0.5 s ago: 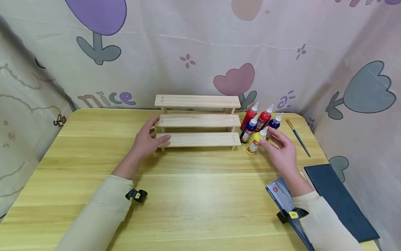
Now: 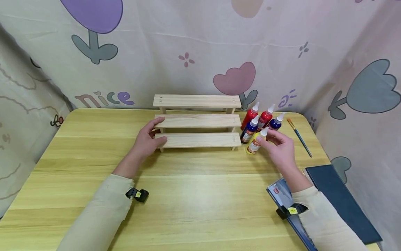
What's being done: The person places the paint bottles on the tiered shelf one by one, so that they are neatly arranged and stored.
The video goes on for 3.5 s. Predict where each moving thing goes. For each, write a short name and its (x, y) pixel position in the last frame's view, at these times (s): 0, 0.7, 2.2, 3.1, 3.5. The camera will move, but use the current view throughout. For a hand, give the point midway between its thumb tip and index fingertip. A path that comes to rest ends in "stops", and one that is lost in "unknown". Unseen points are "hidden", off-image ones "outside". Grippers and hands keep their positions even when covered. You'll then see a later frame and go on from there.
yellow paint bottle: (257, 142) (257, 142) (236, 125) (198, 91) (183, 83)
right hand: (259, 134) (259, 135) (238, 119) (195, 77) (177, 70)

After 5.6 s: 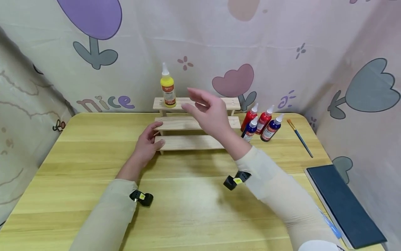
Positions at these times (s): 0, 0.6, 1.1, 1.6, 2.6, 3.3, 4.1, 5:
dark blue paint bottle: (249, 130) (249, 130) (249, 130) (249, 130) (247, 134) (247, 133) (248, 117) (231, 91)
right hand: (181, 97) (212, 121) (248, 125) (259, 121) (248, 126) (250, 124) (253, 103) (233, 76)

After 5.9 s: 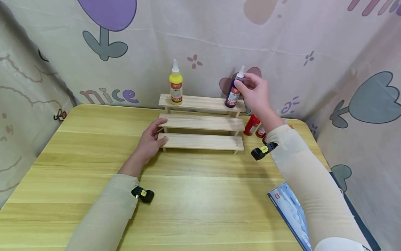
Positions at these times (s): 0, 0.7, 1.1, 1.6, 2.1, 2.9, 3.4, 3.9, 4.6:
dark blue paint bottle: (272, 135) (272, 135) (272, 135) (272, 135) (272, 135) (273, 134) (276, 135) (273, 132) (250, 122)
right hand: (233, 78) (252, 76) (274, 90) (290, 110) (282, 121) (277, 125) (281, 127) (280, 123) (260, 112)

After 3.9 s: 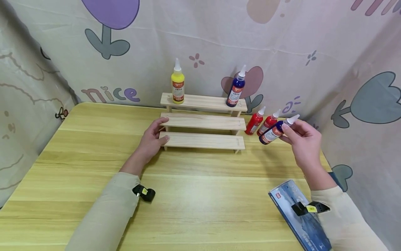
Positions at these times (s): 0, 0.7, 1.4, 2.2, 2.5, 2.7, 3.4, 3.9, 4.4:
dark blue paint bottle: (275, 132) (253, 121) (225, 107) (189, 108) (183, 110) (181, 109) stops
right hand: (282, 123) (262, 112) (231, 96) (187, 95) (178, 96) (175, 97) (174, 96) (186, 108) (219, 126)

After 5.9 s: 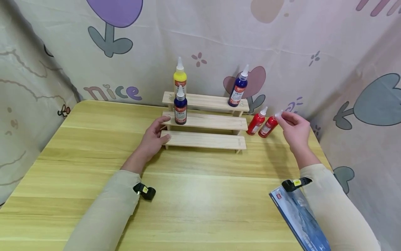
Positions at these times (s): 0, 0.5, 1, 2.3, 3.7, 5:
red paint bottle: (269, 125) (270, 126) (271, 127) (261, 124) (237, 112) (238, 111)
right hand: (278, 113) (275, 116) (273, 119) (266, 115) (238, 102) (260, 112)

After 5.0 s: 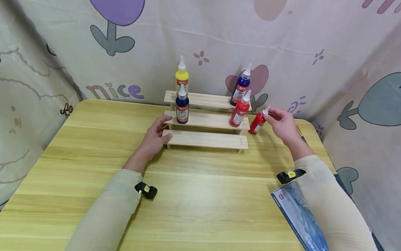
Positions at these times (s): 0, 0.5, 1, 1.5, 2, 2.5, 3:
red paint bottle: (258, 122) (260, 124) (262, 127) (264, 136) (262, 138) (241, 134) (217, 130)
right hand: (262, 111) (263, 117) (263, 120) (266, 128) (267, 128) (245, 123) (217, 121)

